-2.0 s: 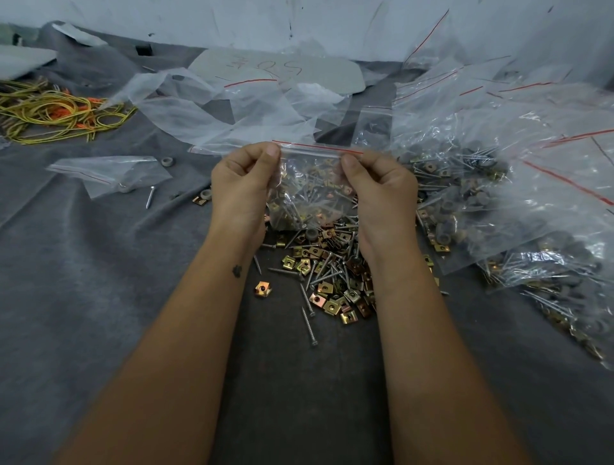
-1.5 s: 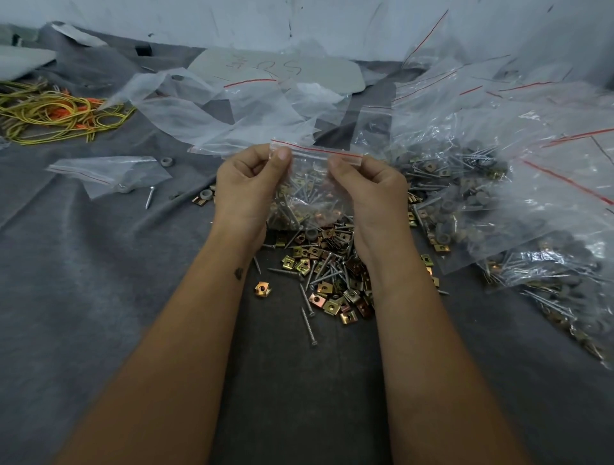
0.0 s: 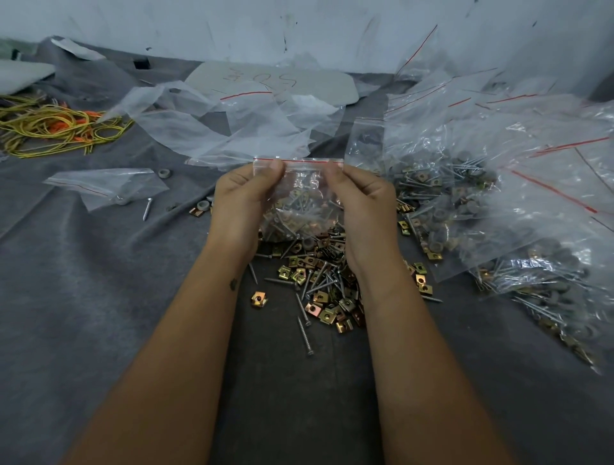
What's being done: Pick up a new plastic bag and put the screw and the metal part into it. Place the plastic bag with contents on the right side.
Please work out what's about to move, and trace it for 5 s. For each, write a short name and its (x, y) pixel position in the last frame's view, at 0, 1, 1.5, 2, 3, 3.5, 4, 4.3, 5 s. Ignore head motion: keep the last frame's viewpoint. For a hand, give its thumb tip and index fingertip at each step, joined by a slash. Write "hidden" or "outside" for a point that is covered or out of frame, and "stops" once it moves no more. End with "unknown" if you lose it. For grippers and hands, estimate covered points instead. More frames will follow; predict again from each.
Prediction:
clear zip bag filled with hardware: (300, 198) (457, 165) hidden hidden hidden hidden hidden hidden hidden
small clear zip bag: hidden (248, 137) (235, 149) (250, 171) (307, 184) (311, 180) (295, 159) (321, 163) (295, 163)
left hand: (280, 167)/(296, 175) (330, 182)/(353, 168) (233, 186)/(231, 158) (242, 161)/(247, 153) (264, 173)/(258, 156) (271, 176)/(283, 178) (292, 199)/(304, 170) (289, 188)/(300, 171) (266, 162)/(269, 152)
right hand: (323, 171)/(318, 165) (425, 166)/(468, 151) (348, 172)/(347, 159) (307, 179)/(315, 157) (357, 167)/(348, 179) (365, 158)/(372, 151) (300, 186)/(290, 185) (291, 187)/(296, 184) (319, 183)/(317, 178)

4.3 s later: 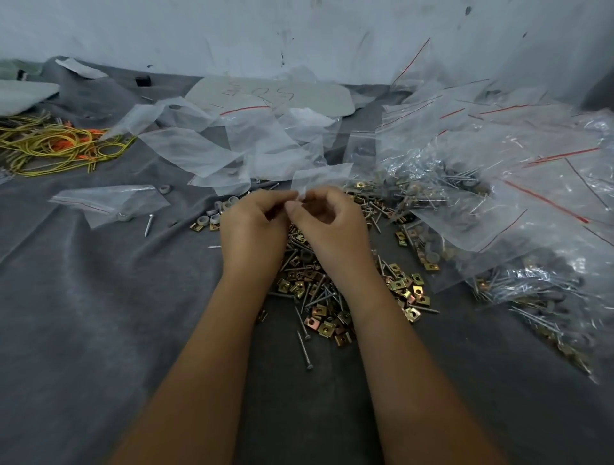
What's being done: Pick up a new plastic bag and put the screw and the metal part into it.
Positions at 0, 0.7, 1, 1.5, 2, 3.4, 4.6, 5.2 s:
small clear zip bag: (317, 180) (292, 181) (201, 151) (252, 201) (252, 203) (246, 208) stops
silver screw: hidden hidden hidden hidden hidden hidden (317, 240) (314, 207)
left hand: (287, 203)/(297, 187) (264, 179)/(266, 170) (165, 171)/(165, 144) (277, 207)/(276, 219) (289, 207)/(290, 213) (276, 208)/(291, 192) (265, 207)/(275, 186) (274, 206)/(286, 192)
right hand: (289, 203)/(293, 200) (316, 198)/(313, 194) (359, 185)/(353, 178) (336, 231)/(327, 233) (307, 208)/(304, 204) (314, 216)/(309, 214) (321, 233)/(323, 231) (323, 204)/(322, 201)

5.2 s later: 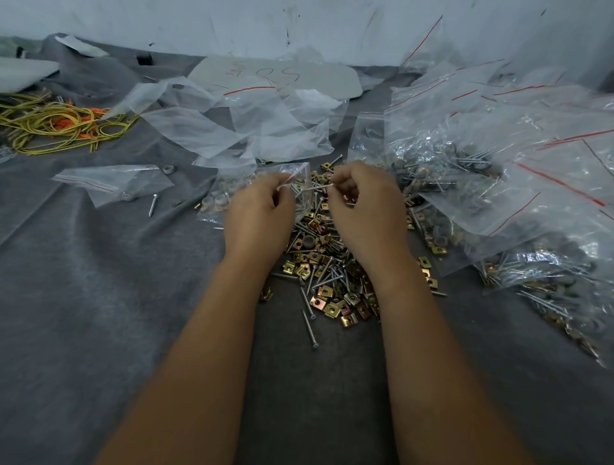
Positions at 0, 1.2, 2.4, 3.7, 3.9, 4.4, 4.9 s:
left hand: (280, 186)/(292, 172) (275, 186)/(290, 174) (268, 182)/(289, 172) (264, 181)/(282, 167) (261, 183)/(276, 167) (269, 183)/(287, 172) (271, 186)/(286, 172)
right hand: (330, 184)/(329, 182) (333, 189)/(327, 187) (332, 207)/(327, 203) (333, 209)/(326, 192) (350, 206)/(343, 196) (324, 206)/(327, 194) (342, 186)/(336, 185)

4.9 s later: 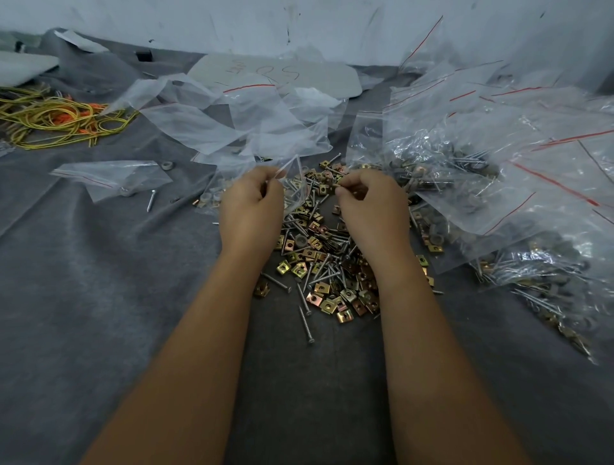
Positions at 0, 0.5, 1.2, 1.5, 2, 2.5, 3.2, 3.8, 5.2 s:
square brass clip nut: (340, 187) (335, 203) (312, 182) hidden hidden hidden hidden hidden hidden
square brass clip nut: hidden hidden hidden hidden (335, 216) (341, 182) (328, 169) hidden hidden
left hand: (269, 182)/(284, 169) (279, 184)/(299, 166) (278, 178)/(287, 163) (268, 176)/(279, 159) (271, 179)/(281, 164) (272, 180)/(286, 167) stops
right hand: (340, 184)/(334, 182) (341, 194)/(332, 190) (316, 185)/(309, 172) (348, 216)/(326, 195) (335, 213)/(325, 210) (338, 192)/(341, 171) (336, 172)/(325, 163) (336, 206)/(319, 201) (327, 220)/(323, 218)

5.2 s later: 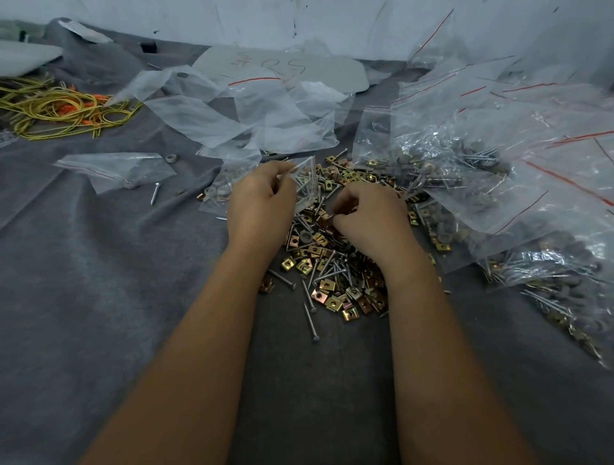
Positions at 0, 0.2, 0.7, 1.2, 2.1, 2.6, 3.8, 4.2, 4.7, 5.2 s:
square brass clip nut: hidden hidden hidden hidden (347, 211) (345, 195) hidden hidden hidden hidden
right hand: (333, 216)/(329, 214) (344, 202)/(331, 193) (310, 193)/(291, 177) (361, 207)/(357, 198) (346, 203)/(350, 200) (350, 194)/(340, 183) (351, 187)/(343, 175) (316, 222)/(308, 216) (336, 199)/(327, 182) (342, 183)/(334, 165)

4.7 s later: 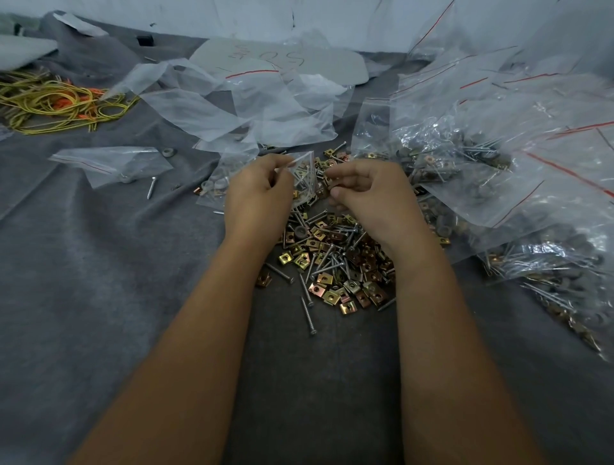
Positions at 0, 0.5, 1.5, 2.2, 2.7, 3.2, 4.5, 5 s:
small clear zip bag: (256, 170) (255, 169) (280, 176) (218, 153) (217, 150) (235, 167) (254, 174) (258, 173)
gray round washer: hidden hidden hidden hidden hidden hidden (342, 213) (305, 178)
left hand: (281, 170)/(293, 155) (279, 166)/(290, 154) (280, 163)/(289, 158) (193, 145)/(200, 133) (191, 148)/(197, 137) (260, 156)/(269, 155) (283, 163)/(291, 161) (286, 163)/(294, 161)
right hand: (335, 192)/(325, 175) (340, 176)/(332, 158) (322, 179)/(320, 169) (359, 168)/(345, 155) (241, 177)/(248, 158) (312, 185)/(296, 178) (334, 211)/(337, 208) (304, 181)/(299, 165)

